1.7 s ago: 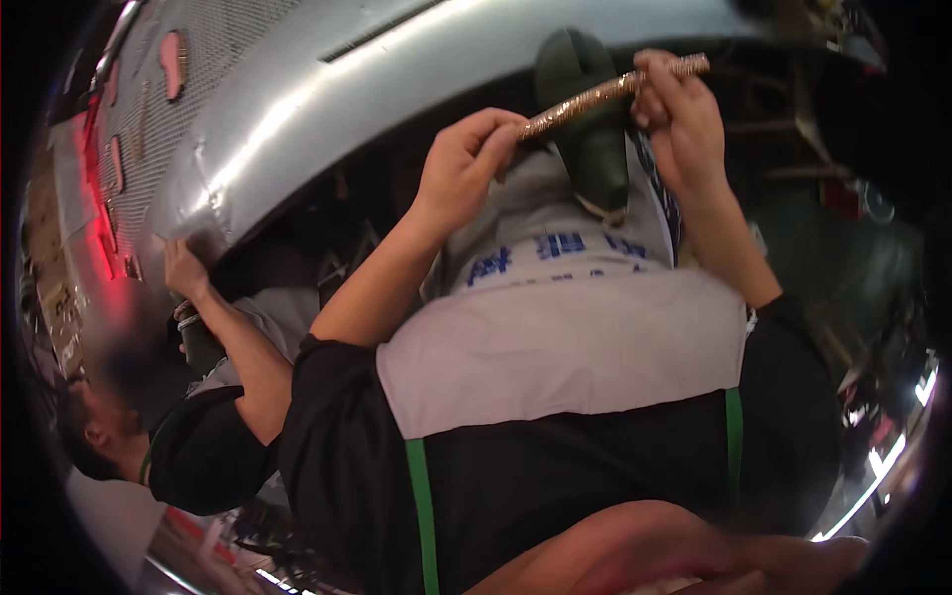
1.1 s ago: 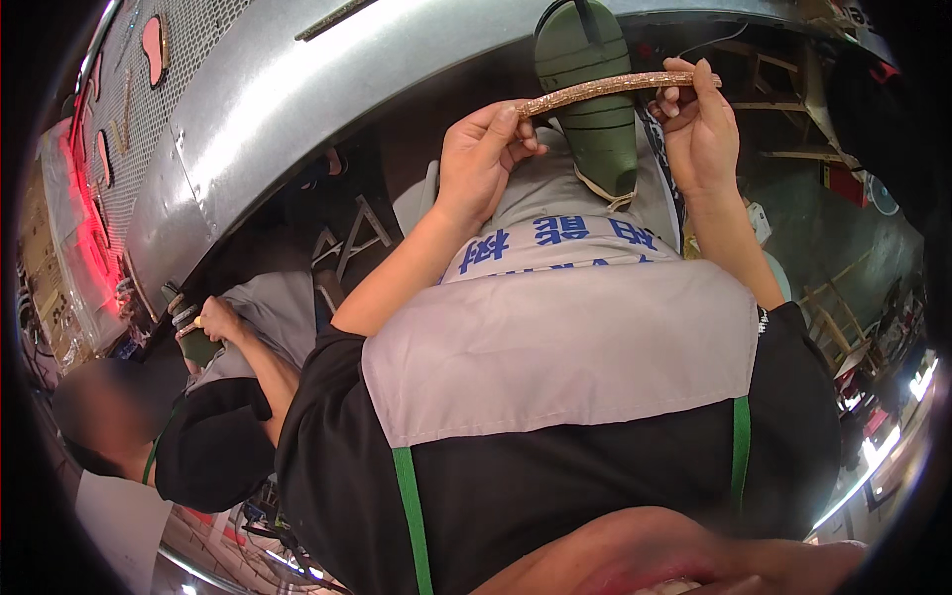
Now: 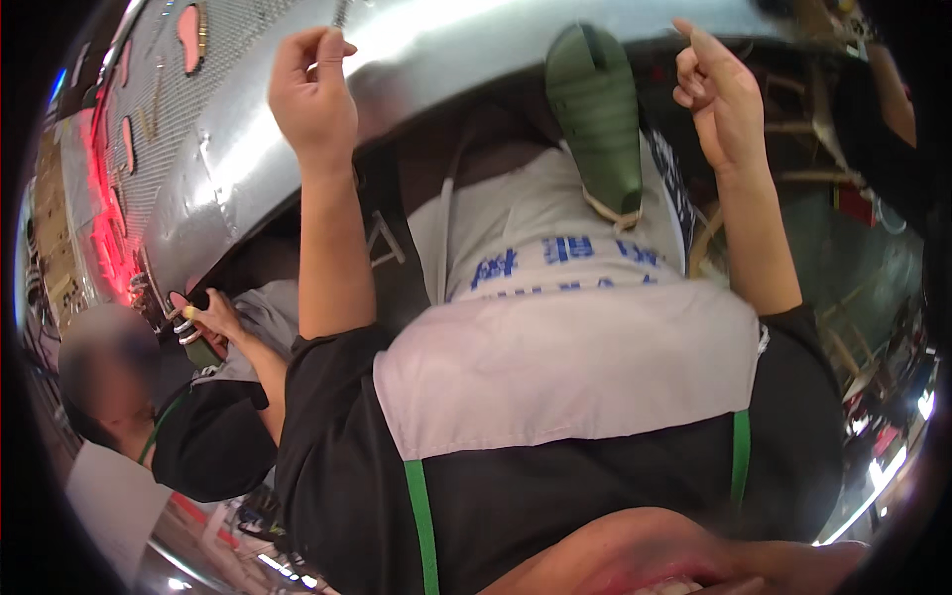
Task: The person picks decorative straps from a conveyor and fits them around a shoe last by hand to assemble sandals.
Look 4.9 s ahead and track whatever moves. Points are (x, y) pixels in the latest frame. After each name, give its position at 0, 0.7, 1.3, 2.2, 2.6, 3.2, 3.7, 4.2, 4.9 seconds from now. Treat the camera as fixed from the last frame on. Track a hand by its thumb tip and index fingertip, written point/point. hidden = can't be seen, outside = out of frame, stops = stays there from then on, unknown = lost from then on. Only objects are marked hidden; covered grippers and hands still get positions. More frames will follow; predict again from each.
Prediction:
green shoe last: (597, 122) (597, 122) (604, 128) (567, 176) (561, 169) (550, 149) (548, 113) (559, 124) (536, 116)
silver glitter strap: (341, 13) (598, 102) (596, 100) (559, 127) (553, 125) (552, 132) (542, 97) (556, 109) (537, 102)
gold glitter strap: hidden hidden hidden hidden hidden outside outside outside (542, 80)
left hand: (341, 31)/(337, 31) (511, 122)/(534, 122) (528, 110)/(553, 113) (452, 70)/(492, 26) (444, 64)/(491, 44) (504, 76)/(526, 48) (248, 5)/(231, 10) (242, 10)/(234, 18) (476, 99)/(491, 105)
right hand: (704, 35)/(678, 20) (699, 82)/(662, 78) (637, 79)/(596, 81) (642, 82)/(602, 86) (637, 97)/(603, 103) (588, 91)/(512, 120) (592, 109)/(552, 91) (594, 129)/(563, 110) (608, 54)/(589, 60)

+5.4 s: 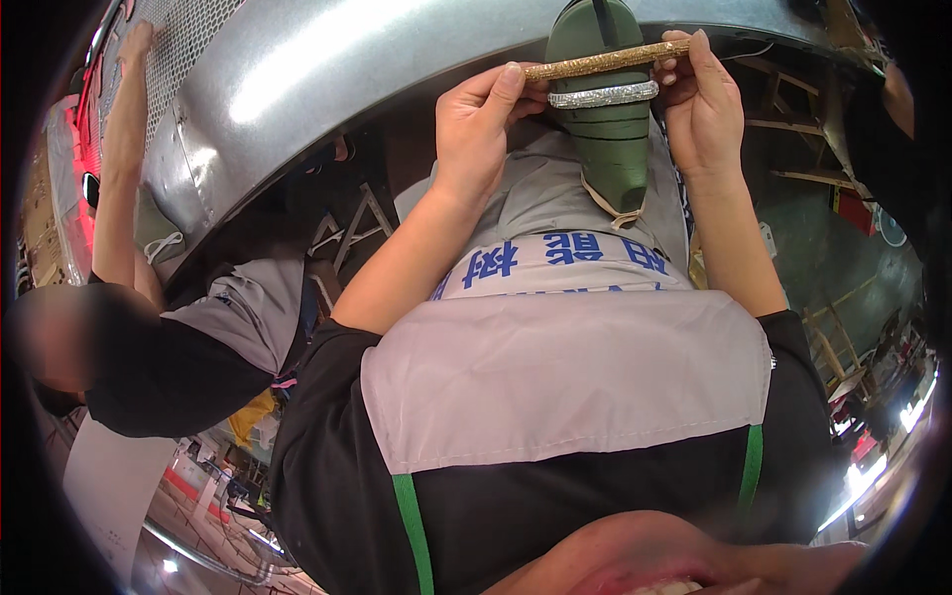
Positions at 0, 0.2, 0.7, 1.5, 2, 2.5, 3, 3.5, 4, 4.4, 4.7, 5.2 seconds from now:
green shoe last: (604, 113) (604, 113) (626, 164) (610, 162) (638, 109) (609, 98) (609, 98) (639, 137) (560, 131) (558, 165) (528, 222) (643, 68)
rose-gold glitter strap: outside outside outside outside outside (680, 104) (633, 114) (644, 127) (560, 121) (544, 137) (507, 225) (656, 86)
silver glitter strap: (602, 95) (602, 95) (624, 182) (598, 128) (635, 79) (604, 80) (604, 80) (641, 84) (542, 80) (510, 98) (487, 185) (646, 50)
gold glitter strap: (604, 61) (604, 61) (620, 146) (587, 71) (635, 47) (600, 44) (600, 44) (641, 44) (493, 48) (458, 45) (416, 121) (635, 8)
black sandal sole with pink underside: hidden hidden (566, 59) outside hidden hidden hidden hidden hidden (534, 96) (464, 109) (619, 37)
left hand: (512, 69)/(540, 70) (520, 69)/(546, 68) (596, 157)/(627, 50) (555, 27)/outside outside (575, 121)/(559, 127) (533, 117)/(551, 125) (580, 124)/(590, 139) (427, 79)/(561, 6) (398, 63)/outside (395, 168)/(439, 43) (678, 146)/outside
right hand: (703, 42)/(670, 36) (698, 41)/(667, 37) (631, 42)/(590, 51) (674, 48)/(634, 49) (707, 90)/(623, 65) (704, 93)/(675, 86) (720, 110)/(679, 99) (646, 113)/(581, 118) (648, 101)/(610, 104) (677, 114)/(647, 129) (604, 175)/(550, 187) (660, 153)/(647, 99)

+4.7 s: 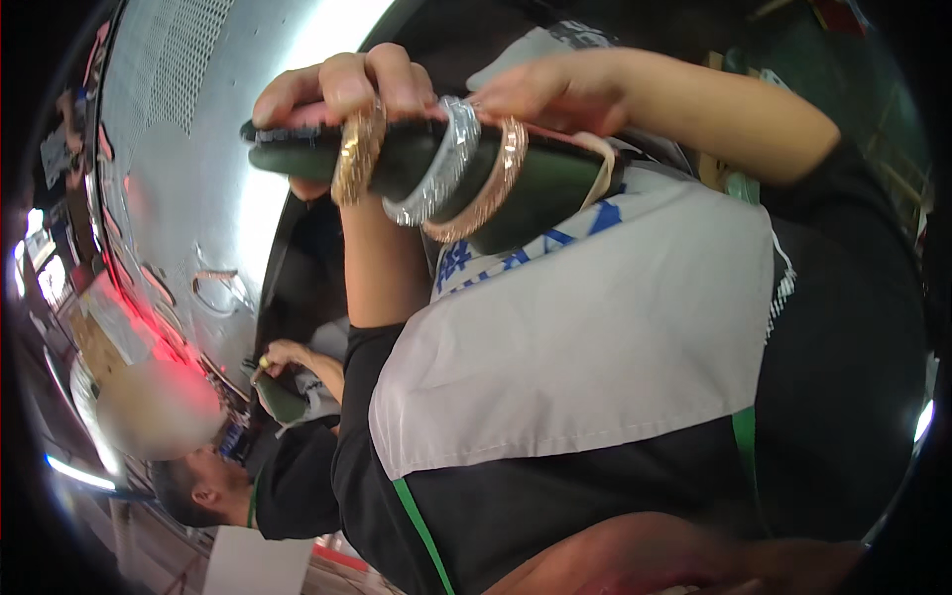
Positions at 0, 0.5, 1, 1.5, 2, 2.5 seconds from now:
green shoe last: (446, 181) outside (461, 23) outside outside outside
rose-gold glitter strap: (488, 196) (507, 5) (132, 73) stops
silver glitter strap: (443, 171) outside (120, 79) stops
gold glitter strap: (359, 152) outside (111, 83) stops
black sandal sole with pink underside: (424, 119) outside (187, 46) stops
pink sandal sole: (133, 199) (133, 199) (133, 199) (133, 199) (134, 179) (142, 116)
left hand: (288, 196)/(234, 126) (510, 38)/outside (147, 93)/(157, 96) (219, 47)/(209, 49) (171, 147)/(160, 174) (176, 117)/(179, 122)
right hand: (478, 106)/(460, 144) (542, 55)/(520, 20) (502, 69)/(485, 30) outside outside unknown

